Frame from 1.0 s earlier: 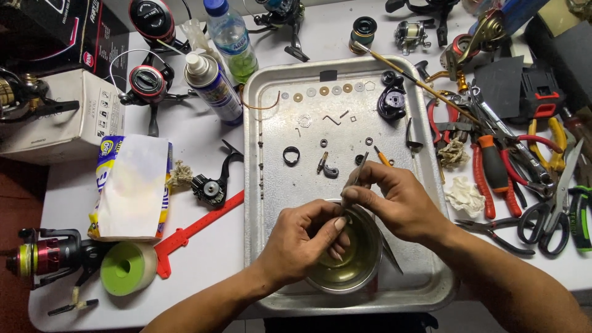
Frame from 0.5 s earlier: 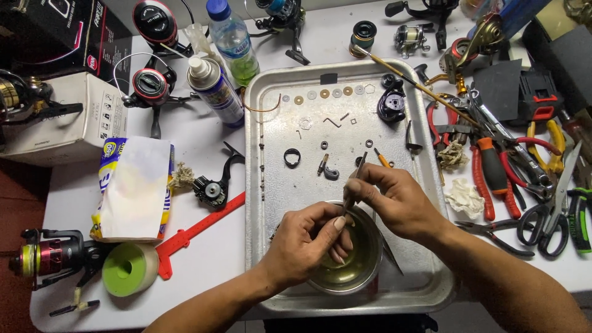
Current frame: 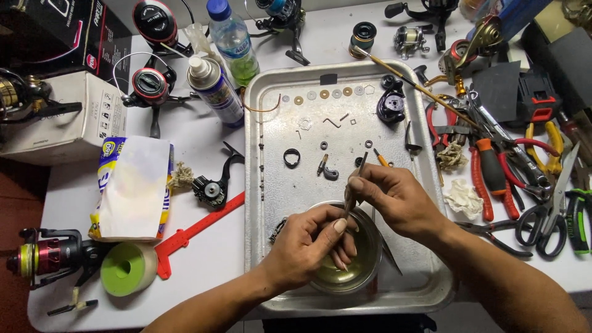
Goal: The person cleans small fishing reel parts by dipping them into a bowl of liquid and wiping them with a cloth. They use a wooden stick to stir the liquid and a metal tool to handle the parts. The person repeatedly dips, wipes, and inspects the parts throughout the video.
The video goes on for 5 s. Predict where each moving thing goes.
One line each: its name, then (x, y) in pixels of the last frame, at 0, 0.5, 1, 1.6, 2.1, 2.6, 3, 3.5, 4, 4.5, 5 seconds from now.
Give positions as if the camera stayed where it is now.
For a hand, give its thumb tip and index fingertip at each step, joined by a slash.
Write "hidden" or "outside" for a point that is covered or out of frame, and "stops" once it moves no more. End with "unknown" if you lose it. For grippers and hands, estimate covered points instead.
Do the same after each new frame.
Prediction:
thin metal reel shaft: (352, 191) (353, 195) (354, 193) (351, 194) (354, 193) (356, 196) (355, 195) (354, 194) (352, 191) (341, 185) (341, 233)
small gray abrasive cloth: (351, 195) (352, 196) (351, 196) (349, 191) (352, 198) (352, 196) (351, 194) (351, 196) (401, 157) (374, 201) (356, 221)
left hand: (346, 224)/(358, 228) (344, 223)/(353, 231) (346, 223)/(358, 231) (344, 223)/(356, 234) (346, 223)/(360, 232) (350, 229)/(353, 232) (347, 226)/(356, 228) (347, 226)/(358, 231) (332, 218)/(331, 214) (311, 199)/(309, 199) (327, 211)/(328, 208)
right hand: (352, 182)/(354, 201) (353, 183)/(360, 202) (353, 181)/(347, 201) (344, 195)/(343, 206) (353, 180)/(348, 202) (357, 178)/(348, 202) (351, 185)/(347, 198) (355, 180)/(346, 198) (404, 159)/(398, 168) (371, 208)/(379, 216) (354, 224)/(357, 234)

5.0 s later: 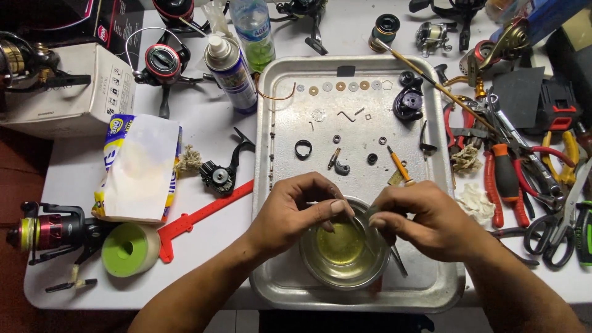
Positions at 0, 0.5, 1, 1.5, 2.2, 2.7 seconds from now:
thin metal reel shaft: (357, 228) (356, 231) (367, 202) (365, 221) (365, 225) (364, 227)
small gray abrasive cloth: (373, 217) (357, 220) (363, 205) (368, 189) (372, 201) (373, 209)
left hand: (345, 205)/(344, 202) (354, 212)/(349, 206) (365, 234)/(356, 226) (371, 245)/(360, 246) (365, 247)/(355, 246) (362, 245)/(352, 246)
right hand: (371, 219)/(372, 230) (348, 226)/(353, 235) (361, 205)/(367, 214) (361, 207)/(366, 201) (368, 210)/(380, 196) (373, 221)/(387, 202)

